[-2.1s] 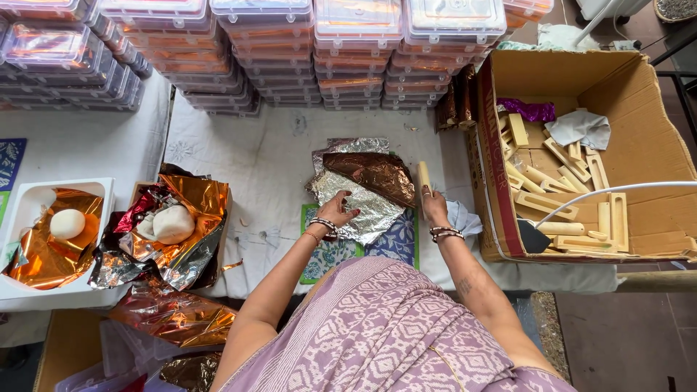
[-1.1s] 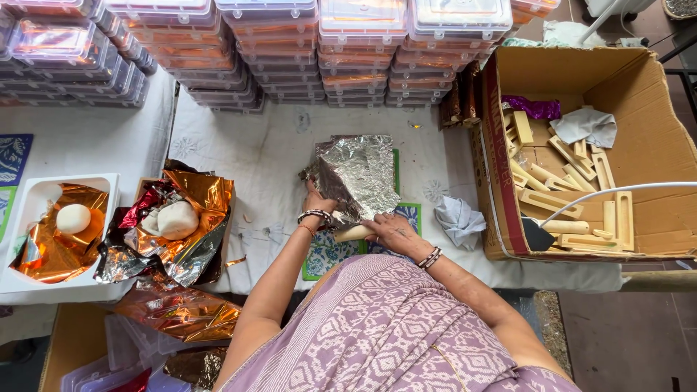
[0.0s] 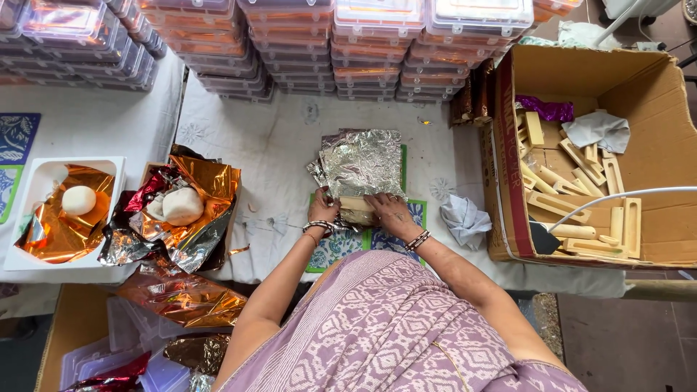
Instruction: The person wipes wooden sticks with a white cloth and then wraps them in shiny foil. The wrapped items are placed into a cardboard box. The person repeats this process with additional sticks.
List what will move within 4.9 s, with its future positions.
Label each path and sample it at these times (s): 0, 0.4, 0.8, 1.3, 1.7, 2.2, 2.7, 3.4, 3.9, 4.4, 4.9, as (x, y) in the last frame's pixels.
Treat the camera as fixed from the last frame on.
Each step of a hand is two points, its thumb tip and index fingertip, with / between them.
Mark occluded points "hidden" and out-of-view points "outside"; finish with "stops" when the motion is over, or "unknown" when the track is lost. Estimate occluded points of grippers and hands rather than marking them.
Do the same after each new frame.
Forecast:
pale rounded wooden stick: (358, 204) (370, 189) (368, 188) (358, 202) (360, 198) (362, 195) (374, 195) (366, 193) (362, 190) (361, 188) hidden
left hand: (339, 202)/(326, 187) (351, 218)/(346, 202) (335, 201)/(336, 188) (342, 216)/(345, 212) (341, 207)/(343, 201) (347, 202)/(355, 188) (352, 214)/(356, 192) (350, 210)/(356, 193) (347, 203)/(351, 195) (350, 195)/(347, 191) (348, 193)/(353, 176)
right hand: (376, 214)/(366, 194) (378, 205)/(380, 188) (384, 201)/(383, 183) (373, 208)/(369, 191) (376, 206)/(368, 188) (371, 194)/(369, 178) (372, 115)/(367, 109) (375, 199)/(368, 178) (380, 202)/(368, 188) (381, 199)/(371, 187) (385, 194)/(374, 188)

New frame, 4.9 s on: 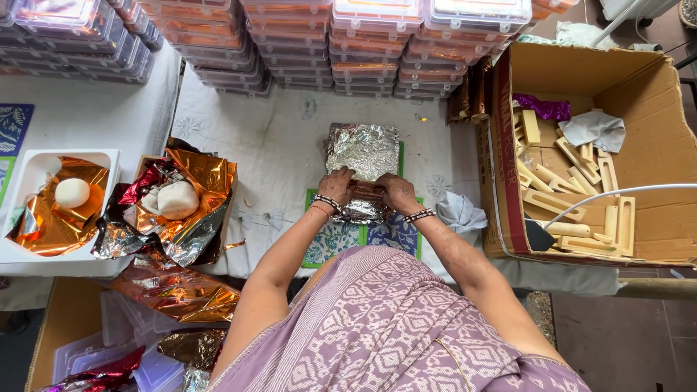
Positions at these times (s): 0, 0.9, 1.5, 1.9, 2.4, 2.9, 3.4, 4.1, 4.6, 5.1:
left hand: (348, 189)/(354, 172) (341, 196)/(348, 194) (341, 196)/(346, 189) (352, 201)/(360, 191) (347, 200)/(357, 189) (349, 201)/(356, 186) (344, 202)/(343, 182) (341, 202)/(344, 190) stops
right hand: (385, 191)/(374, 185) (378, 199)/(371, 189) (382, 197)/(379, 191) (383, 196)/(380, 191) (389, 186)/(393, 173) (375, 207)/(370, 188) (378, 205)/(371, 186) (376, 198)/(374, 185) (371, 206)/(373, 192) (372, 205)/(372, 193)

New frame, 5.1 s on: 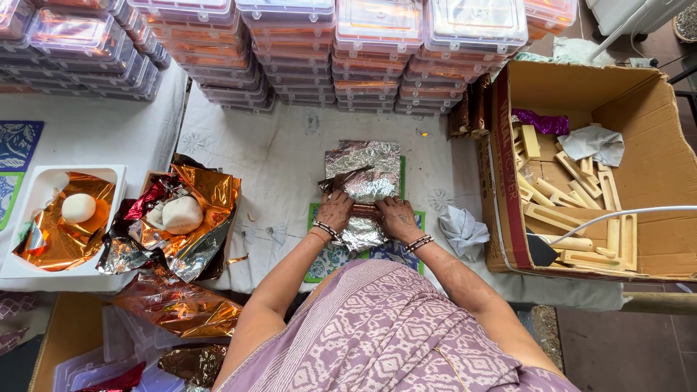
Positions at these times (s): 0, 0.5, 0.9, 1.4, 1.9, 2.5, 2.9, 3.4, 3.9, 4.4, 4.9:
brown and silver foil sheet: (363, 193) (361, 193) (361, 193) (361, 194) (360, 193) (360, 194) (361, 196) (364, 199) (372, 182) (380, 194) (363, 180)
left hand: (346, 211)/(353, 200) (350, 216)/(353, 202) (346, 213)/(352, 200) (353, 206)/(350, 200) (349, 212)/(351, 200) (349, 209)/(351, 196) (350, 204)/(353, 195) (351, 210)/(353, 195) (332, 160)/(338, 149) (374, 201)/(384, 172) (364, 184)/(362, 172)
right hand: (375, 215)/(376, 203) (377, 216)/(376, 200) (376, 214)/(375, 200) (374, 215)/(374, 196) (378, 214)/(376, 196) (376, 208)/(374, 195) (383, 205)/(376, 195) (376, 212)/(375, 196) (390, 195)/(378, 197) (405, 204)/(381, 209) (393, 204)/(381, 186)

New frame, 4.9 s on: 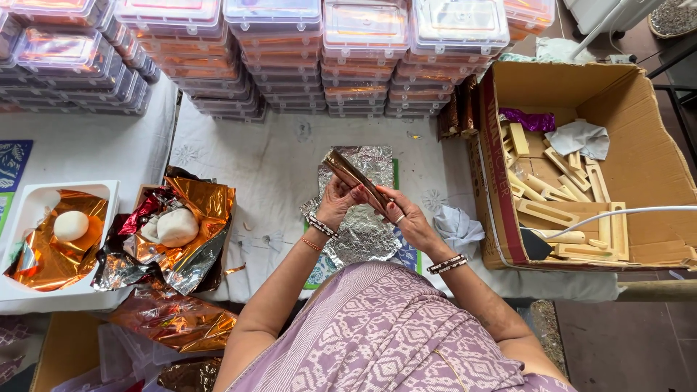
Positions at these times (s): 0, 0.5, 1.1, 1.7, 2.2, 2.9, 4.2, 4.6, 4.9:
brown and silver foil sheet: (358, 184) (361, 196) (370, 192) (349, 196) (380, 191) (473, 111) (474, 105) stops
left hand: (360, 188)/(357, 176) (355, 184)/(357, 178) (356, 171)/(362, 175) (344, 179)/(343, 179) (306, 157)/(302, 155) (281, 170)/(277, 169) unknown
right hand: (389, 206)/(377, 189) (388, 221)/(377, 199) (447, 214)/(418, 180) (375, 233)/(374, 201) (413, 220)/(408, 196) (469, 133)/(475, 132) (448, 194)/(455, 181) (440, 219)/(439, 209) (446, 239)/(444, 231)

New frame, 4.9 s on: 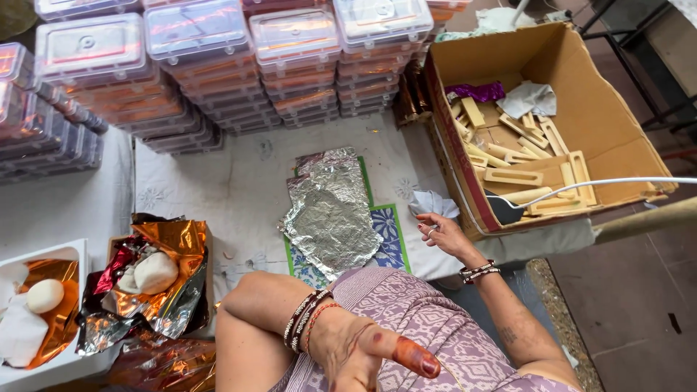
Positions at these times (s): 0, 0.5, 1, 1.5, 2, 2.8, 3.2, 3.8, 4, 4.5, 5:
pale rounded wooden stick: hidden hidden hidden hidden hidden hidden (511, 139) (507, 136) (507, 136) (481, 135) (477, 143)
left hand: (409, 382)/outside (440, 380)/(452, 389) (494, 364)/(531, 374) (530, 336)/(563, 343) (354, 216)/(334, 203) (331, 250)/(317, 239) stops
right hand: (419, 227)/(416, 219) (485, 250)/(477, 249) (575, 177)/(569, 172) (536, 144)/(536, 143) (513, 152)/(531, 158) (493, 154)/(496, 135) (461, 163)/(452, 140) (462, 156)/(456, 154) (461, 158)/(449, 142) (508, 137)/(530, 112) (497, 144)/(516, 127)

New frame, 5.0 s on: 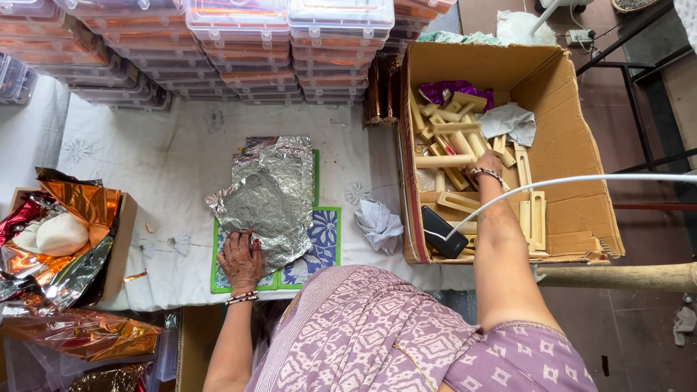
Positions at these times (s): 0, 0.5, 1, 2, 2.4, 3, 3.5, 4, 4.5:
pale rounded wooden stick: (444, 161) (434, 126) stops
pale rounded wooden stick: hidden hidden (480, 173) (480, 173) (478, 171) (469, 163) (480, 156) stops
right hand: (465, 166)/(490, 152) (461, 138)/(474, 129) (490, 162)/(496, 179) (505, 203)/(520, 203) (464, 153)/(479, 136) (480, 168)/(492, 155) (486, 244)/(486, 219) (482, 248)/(487, 230) (488, 251)/(480, 227)

